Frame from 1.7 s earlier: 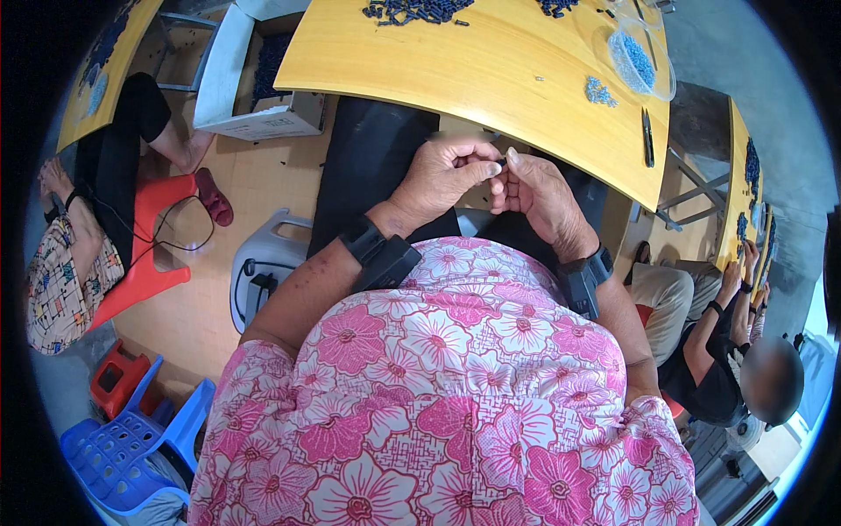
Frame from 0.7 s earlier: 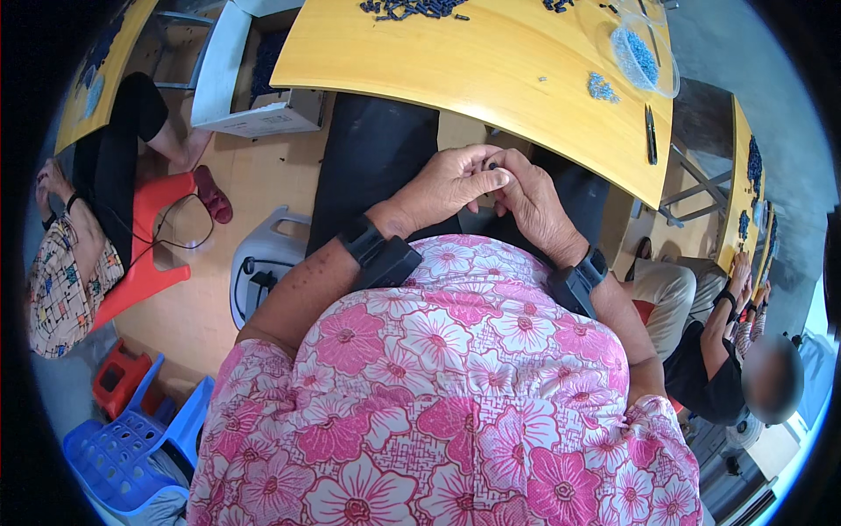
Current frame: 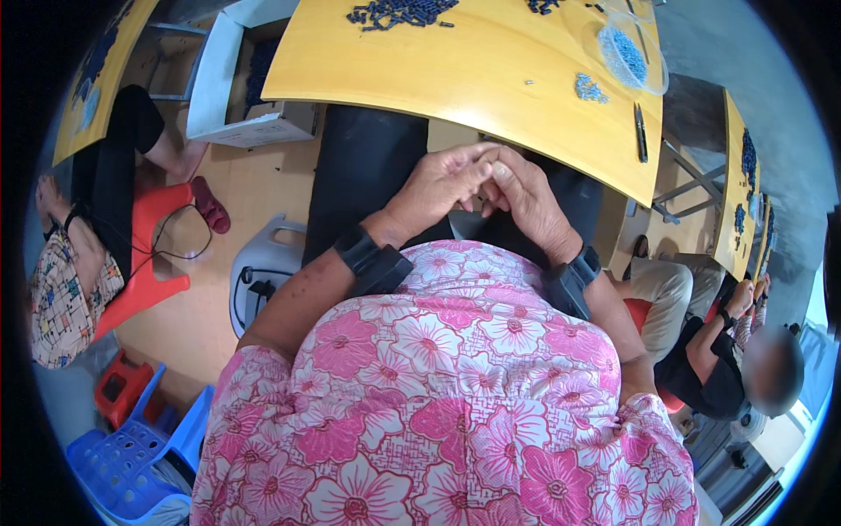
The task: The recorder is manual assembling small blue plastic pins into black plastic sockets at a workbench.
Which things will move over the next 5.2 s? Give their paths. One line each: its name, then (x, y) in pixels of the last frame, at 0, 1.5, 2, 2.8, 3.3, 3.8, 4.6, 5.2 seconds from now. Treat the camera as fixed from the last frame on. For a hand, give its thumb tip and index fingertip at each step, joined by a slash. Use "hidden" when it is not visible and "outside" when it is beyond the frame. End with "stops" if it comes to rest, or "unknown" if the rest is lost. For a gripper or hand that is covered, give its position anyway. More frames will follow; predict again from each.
small bunch of black sockets: hidden hidden hidden (533, 17) (532, 20) (534, 19) (532, 21) (512, 14)
right hand: (496, 160)/(481, 170) (601, 54)/(595, 37) (540, 21)/(538, 1) (530, 28)/(528, 8) (554, 27)/(547, 7) (552, 30)/(545, 17) (523, 36)/(529, 9) (497, 29)/(497, 6)

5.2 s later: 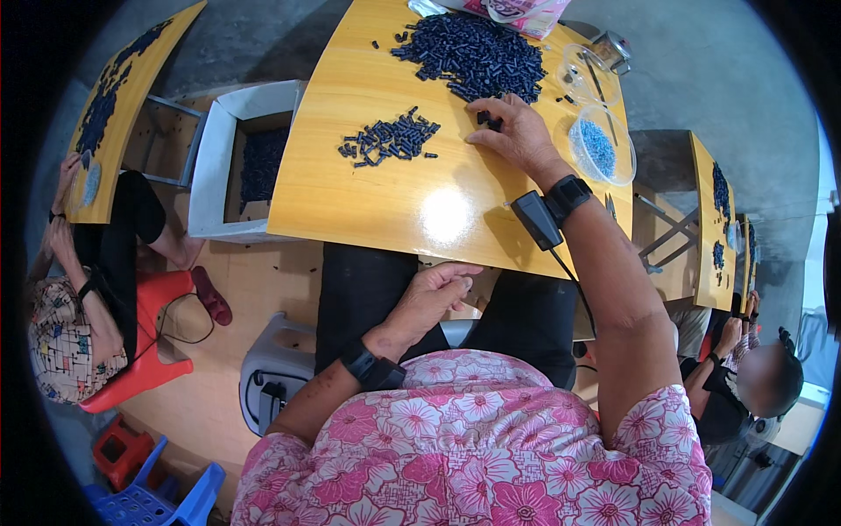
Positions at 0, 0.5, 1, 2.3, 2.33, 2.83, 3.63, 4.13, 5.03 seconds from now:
small bunch of black sockets: (489, 121) (478, 152) (478, 172) stops
right hand: (476, 140)/(475, 114) (469, 167)/(471, 148) (500, 141)/(498, 125) (492, 123)/(495, 108) (492, 122)/(494, 108) (495, 140)/(494, 131) (489, 118)/(473, 103) (503, 129)/(492, 117) (525, 181)/(517, 169)

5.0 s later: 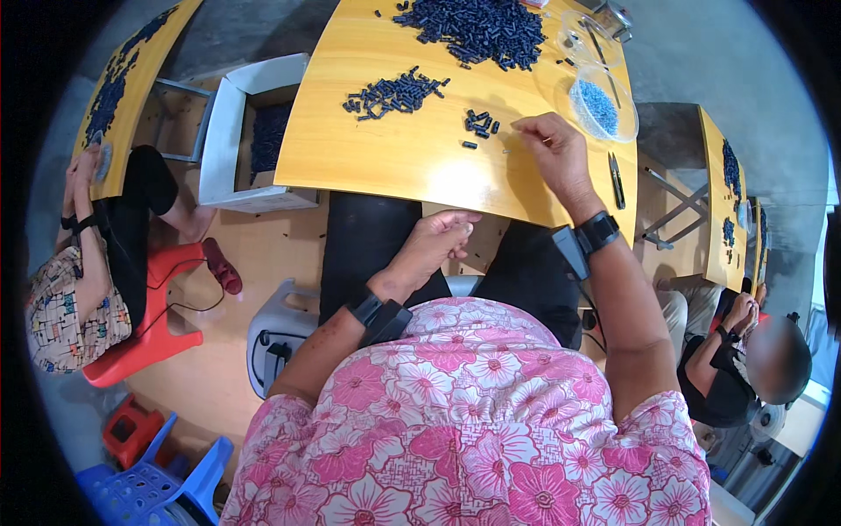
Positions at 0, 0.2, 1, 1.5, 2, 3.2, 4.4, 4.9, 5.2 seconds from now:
black plastic socket: (469, 145) (470, 142) (491, 172) (474, 222) (473, 218) (474, 223) (480, 224) (481, 233) (481, 231)
small blue plastic pin: (505, 151) (505, 151) (505, 151) (505, 151) (505, 151) hidden (486, 226) stops
left hand: (468, 230)/(478, 220) (470, 229)/(481, 220) (468, 225)/(480, 222) (472, 224)/(478, 229) (466, 223)/(472, 228) (471, 232)/(477, 228) stops
right hand: (527, 136)/(519, 125) (482, 155)/(480, 148) (494, 185)/(493, 173) (484, 228)/(476, 219) (481, 226)/(478, 215) (513, 158)/(510, 155) (494, 223)/(492, 219) (494, 239)/(486, 232) (482, 245)/(477, 229)

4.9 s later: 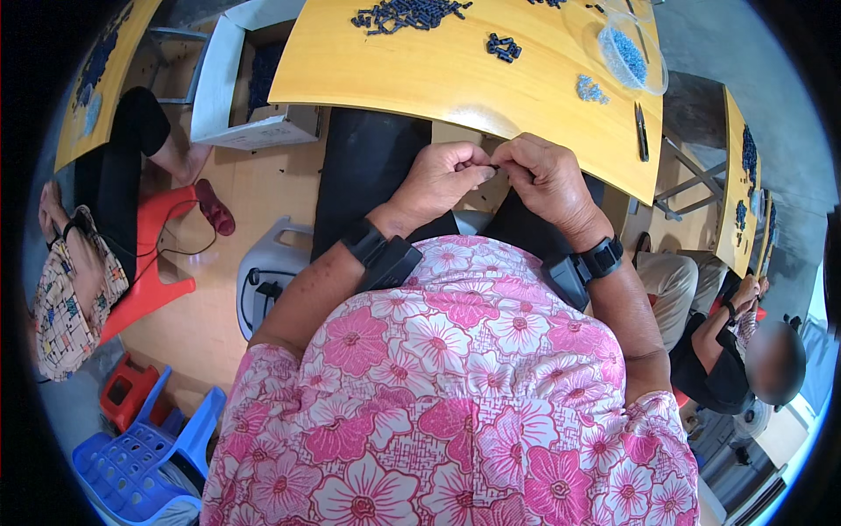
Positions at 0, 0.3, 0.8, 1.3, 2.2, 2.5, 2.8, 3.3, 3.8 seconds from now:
black plastic socket: (494, 167) (495, 165) (492, 150) (488, 151) (485, 160) (483, 157) (488, 151) stops
left hand: (489, 173)/(489, 173) (488, 170)/(490, 167) (486, 158)/(492, 161) (485, 157)/(492, 162) (481, 163)/(486, 164) (481, 162)/(487, 162) (484, 158)/(491, 155) stops
right hand: (510, 172)/(502, 162) (497, 176)/(492, 159) (504, 164)/(501, 142) (498, 159)/(493, 148) (498, 166)/(490, 155) (497, 162)/(488, 156) (512, 63)/(502, 51) (487, 15)/(479, 9) (481, 21)/(488, 17)

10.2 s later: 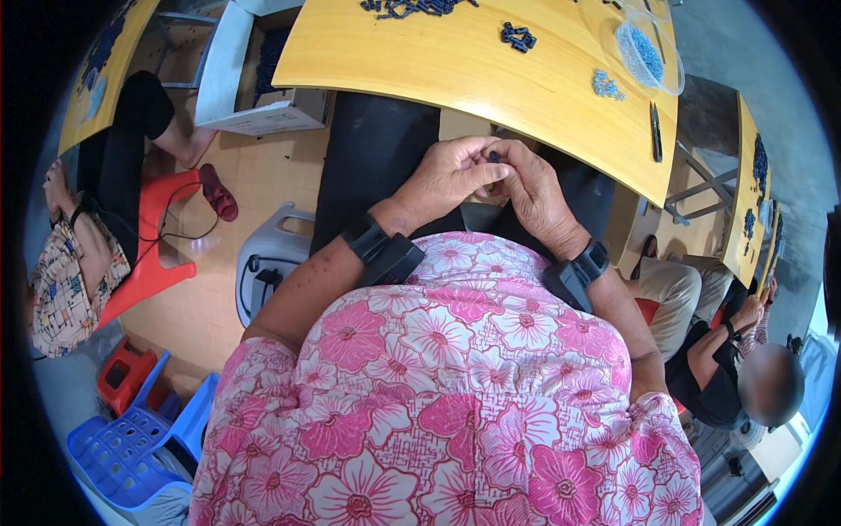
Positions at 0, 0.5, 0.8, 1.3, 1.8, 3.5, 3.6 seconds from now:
black plastic socket: (494, 156) (490, 153) (500, 152) (674, 188) (676, 215) hidden hidden
left hand: (505, 170)/(509, 155) (498, 167)/(503, 150) (503, 163)/(512, 143) (478, 156)/(492, 152) (485, 163)/(493, 155) (493, 162)/(506, 154) (492, 161)/(506, 155)
right hand: (498, 169)/(490, 155) (497, 162)/(484, 151) (509, 157)/(499, 152) (682, 197)/(668, 175) (672, 217)/(680, 210) (525, 90)/(527, 83) (525, 93)/(527, 85)

